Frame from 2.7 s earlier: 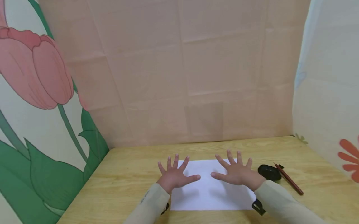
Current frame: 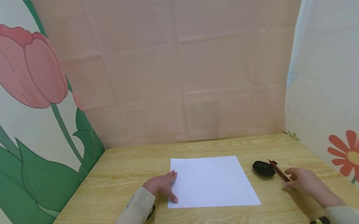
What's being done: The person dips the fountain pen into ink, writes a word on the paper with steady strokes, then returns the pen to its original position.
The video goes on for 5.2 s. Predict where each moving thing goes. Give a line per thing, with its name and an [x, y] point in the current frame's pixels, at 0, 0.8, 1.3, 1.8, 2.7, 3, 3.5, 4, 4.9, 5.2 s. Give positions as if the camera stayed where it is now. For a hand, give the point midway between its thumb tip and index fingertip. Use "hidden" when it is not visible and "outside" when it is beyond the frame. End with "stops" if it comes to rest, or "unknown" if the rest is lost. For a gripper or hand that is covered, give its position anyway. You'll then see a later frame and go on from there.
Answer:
reddish-brown fountain pen: [281, 174] [282, 174] [283, 172] [284, 170] [286, 163] [276, 157] [272, 159] [270, 157] [274, 164] [274, 165]

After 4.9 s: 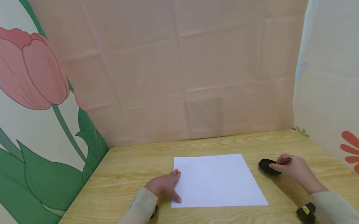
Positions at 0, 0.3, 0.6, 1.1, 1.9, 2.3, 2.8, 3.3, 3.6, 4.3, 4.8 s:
reddish-brown fountain pen: [282, 163] [282, 164] [283, 165] [283, 165] [258, 153] [234, 155] [215, 155] [198, 157] [196, 157] stops
right hand: [281, 166] [281, 167] [281, 168] [282, 168] [251, 153] [229, 158] [211, 158] [196, 160] [195, 161] [194, 165] [195, 165]

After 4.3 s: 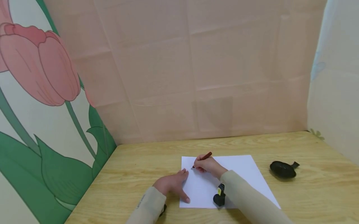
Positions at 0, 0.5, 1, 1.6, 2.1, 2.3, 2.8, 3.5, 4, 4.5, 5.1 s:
reddish-brown fountain pen: [202, 160] [203, 160] [207, 160] [214, 159] [218, 159] [220, 159] [225, 159] [232, 159] [237, 159] [243, 159] [248, 159]
right hand: [201, 165] [202, 165] [206, 165] [213, 165] [217, 165] [219, 165] [224, 165] [230, 165] [235, 165] [240, 164] [245, 165]

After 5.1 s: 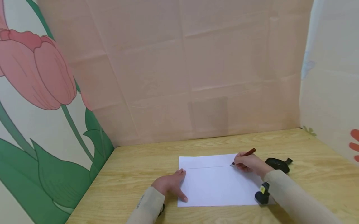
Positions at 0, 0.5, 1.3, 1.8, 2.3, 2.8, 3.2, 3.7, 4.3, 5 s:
reddish-brown fountain pen: [243, 157] [247, 157] [250, 156] [252, 156] [253, 156] [254, 155] [242, 151] [228, 151] [220, 151] [216, 152]
right hand: [241, 163] [245, 162] [248, 162] [250, 162] [251, 161] [250, 160] [238, 154] [225, 154] [221, 155] [220, 157]

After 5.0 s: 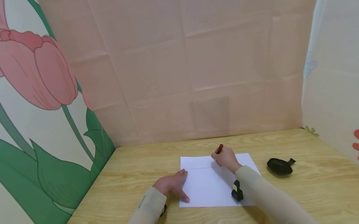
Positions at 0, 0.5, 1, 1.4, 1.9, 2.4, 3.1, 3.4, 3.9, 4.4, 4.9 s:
reddish-brown fountain pen: [218, 152] [217, 153] [217, 155] [216, 156] [215, 157] [214, 159] [213, 160] [212, 161] [211, 164] [210, 166] [208, 169]
right hand: [221, 157] [220, 158] [220, 159] [220, 159] [219, 161] [217, 163] [217, 166] [216, 168] [216, 170] [214, 173] [212, 177]

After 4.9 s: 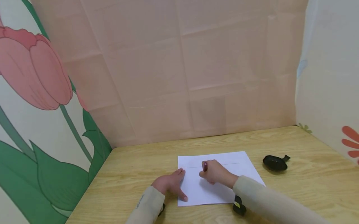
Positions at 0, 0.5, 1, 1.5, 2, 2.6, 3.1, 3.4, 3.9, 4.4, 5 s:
reddish-brown fountain pen: [205, 168] [203, 171] [201, 175] [200, 177] [199, 180] [199, 181] [216, 163] [222, 159] stops
right hand: [210, 175] [207, 179] [205, 182] [204, 186] [202, 189] [201, 189] [212, 166] [217, 160] [219, 161] stops

